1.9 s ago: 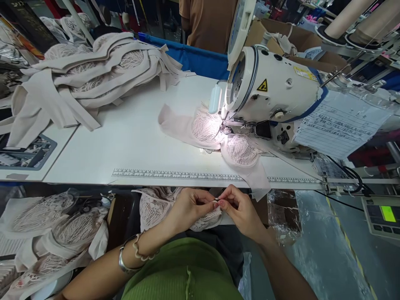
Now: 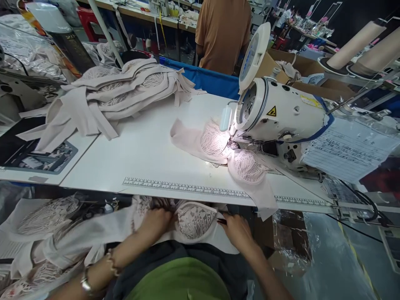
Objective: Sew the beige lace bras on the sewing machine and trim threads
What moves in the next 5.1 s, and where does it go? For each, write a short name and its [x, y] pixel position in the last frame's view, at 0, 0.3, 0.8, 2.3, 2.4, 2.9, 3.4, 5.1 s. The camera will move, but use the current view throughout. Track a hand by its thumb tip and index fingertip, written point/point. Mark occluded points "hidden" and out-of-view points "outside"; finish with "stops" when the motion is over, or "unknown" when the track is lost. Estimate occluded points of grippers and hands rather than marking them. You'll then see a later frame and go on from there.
beige lace bra: [181, 222] [188, 219] [194, 190] stops
beige lace bra: [227, 154] [227, 154] [226, 155] [224, 151] [226, 152] [225, 151] [221, 153] [219, 143]
small black thread snips: [222, 222] [226, 225] [249, 155] [237, 158] [237, 155] [236, 162] [233, 162] [238, 166]
left hand: [178, 215]/[173, 222] [192, 218]/[200, 215] [223, 161]/[222, 166] [219, 147]/[225, 150] [220, 150]/[224, 152] [218, 157]/[227, 152] [218, 145]/[225, 149] [221, 149]/[227, 154]
right hand: [219, 220]/[223, 224] [227, 215]/[225, 221] [246, 155]/[247, 151] [239, 158]/[234, 159] [236, 156]/[237, 159] [246, 160]/[229, 152] [242, 159]/[229, 151] [239, 156]/[227, 154]

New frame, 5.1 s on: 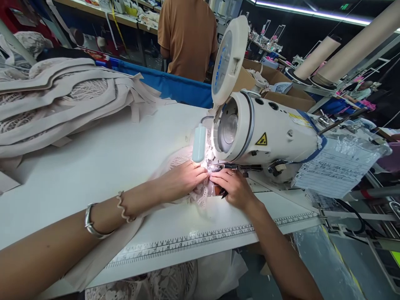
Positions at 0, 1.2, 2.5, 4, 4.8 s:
beige lace bra: [197, 168] [191, 159] hidden [175, 155] [175, 155]
beige lace bra: hidden hidden hidden [161, 264] [184, 236]
small black thread snips: [223, 193] [226, 195] [224, 191] hidden [208, 221]
left hand: [200, 176]/[208, 180] [202, 186]/[210, 190] unknown
right hand: [224, 180]/[209, 179] [216, 182]/[214, 186] [230, 182]/[213, 183] [187, 293]/outside [196, 216]/[198, 230]

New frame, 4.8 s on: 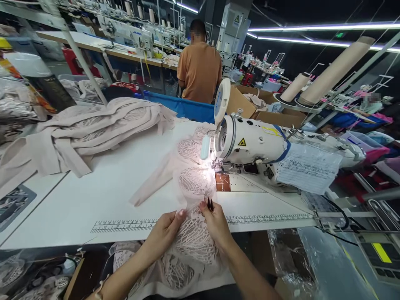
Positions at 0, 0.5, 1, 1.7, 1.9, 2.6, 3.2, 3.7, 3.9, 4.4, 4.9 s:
beige lace bra: [193, 212] [194, 218] [189, 213] [183, 217] [186, 214] [221, 213] [219, 207] stops
small black thread snips: [210, 204] [203, 209] [208, 205] [189, 219] [199, 216] [230, 206] [222, 178] [219, 181] [221, 181] [215, 184] [214, 187]
right hand: [201, 198]/[203, 212] [189, 213]/[201, 221] [195, 204]/[206, 213] [185, 220]/[193, 226] [192, 214]/[204, 224] [222, 208]/[231, 215] [221, 178]/[219, 179] [217, 179]/[219, 183] [216, 180]/[220, 183] [218, 178]/[214, 179] [219, 183]/[213, 173]

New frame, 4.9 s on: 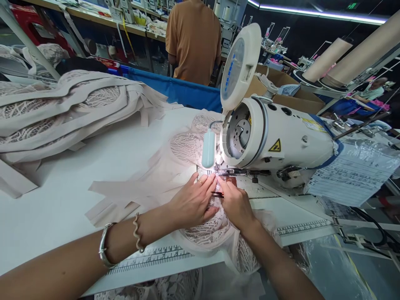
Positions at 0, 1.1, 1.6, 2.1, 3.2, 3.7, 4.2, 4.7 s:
beige lace bra: [227, 225] [223, 217] [218, 212] [219, 211] [219, 195] [220, 202] [221, 196] [219, 191]
small black thread snips: [217, 194] [222, 190] [227, 192] [234, 206] [231, 189] [238, 210] [235, 202] [234, 195]
left hand: [219, 206]/[217, 180] [205, 190]/[213, 193] [212, 197]/[213, 193] [214, 198]/[216, 199] [217, 203]/[216, 187] [221, 207]/[215, 192] [218, 201]/[216, 186] [217, 195]/[215, 184]
right hand: [224, 188]/[216, 176] [225, 185]/[216, 182] [226, 190]/[223, 191] [237, 200]/[225, 187] [233, 181]/[219, 179] [246, 200]/[222, 195] [242, 192]/[222, 188] [241, 188]/[221, 183]

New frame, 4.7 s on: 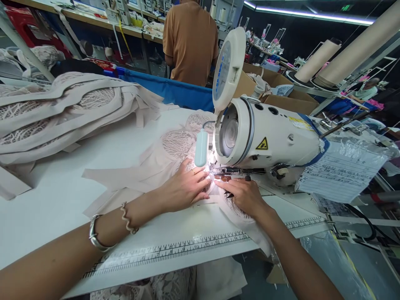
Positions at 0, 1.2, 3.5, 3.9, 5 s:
beige lace bra: [179, 143] [119, 113] hidden hidden outside
small black thread snips: [229, 194] [184, 213] hidden [236, 284] outside
left hand: [211, 194]/[210, 184] [73, 74]/[114, 78] outside outside outside
right hand: [236, 187]/[216, 182] [178, 204]/[174, 229] unknown

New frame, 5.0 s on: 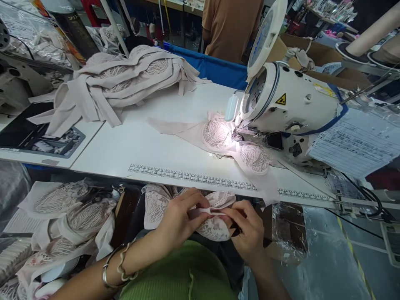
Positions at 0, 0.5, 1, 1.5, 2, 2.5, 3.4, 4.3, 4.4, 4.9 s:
beige lace bra: [211, 222] [206, 225] [208, 212] [209, 215] [216, 220] [218, 218] [220, 219] [218, 216] stops
small black thread snips: [219, 212] [250, 236] [252, 216] [264, 216] [236, 222] [248, 213] [243, 211] [242, 210] [242, 210] [237, 216]
left hand: [208, 209]/[208, 212] [194, 201]/[192, 200] [187, 194]/[185, 197] [190, 199]/[186, 200] [216, 214]/[212, 223] [217, 209]/[209, 220] [229, 213]/[222, 217] [230, 203]/[224, 207] [230, 202]/[223, 206] [227, 201]/[221, 206]
right hand: [227, 212]/[219, 210] [234, 241]/[235, 249] [238, 206]/[242, 213] [245, 211]/[247, 219] [218, 218]/[223, 214] [232, 211]/[233, 217] [226, 207]/[233, 207] [228, 205]/[232, 211] [228, 205]/[231, 212] [229, 205]/[226, 209]

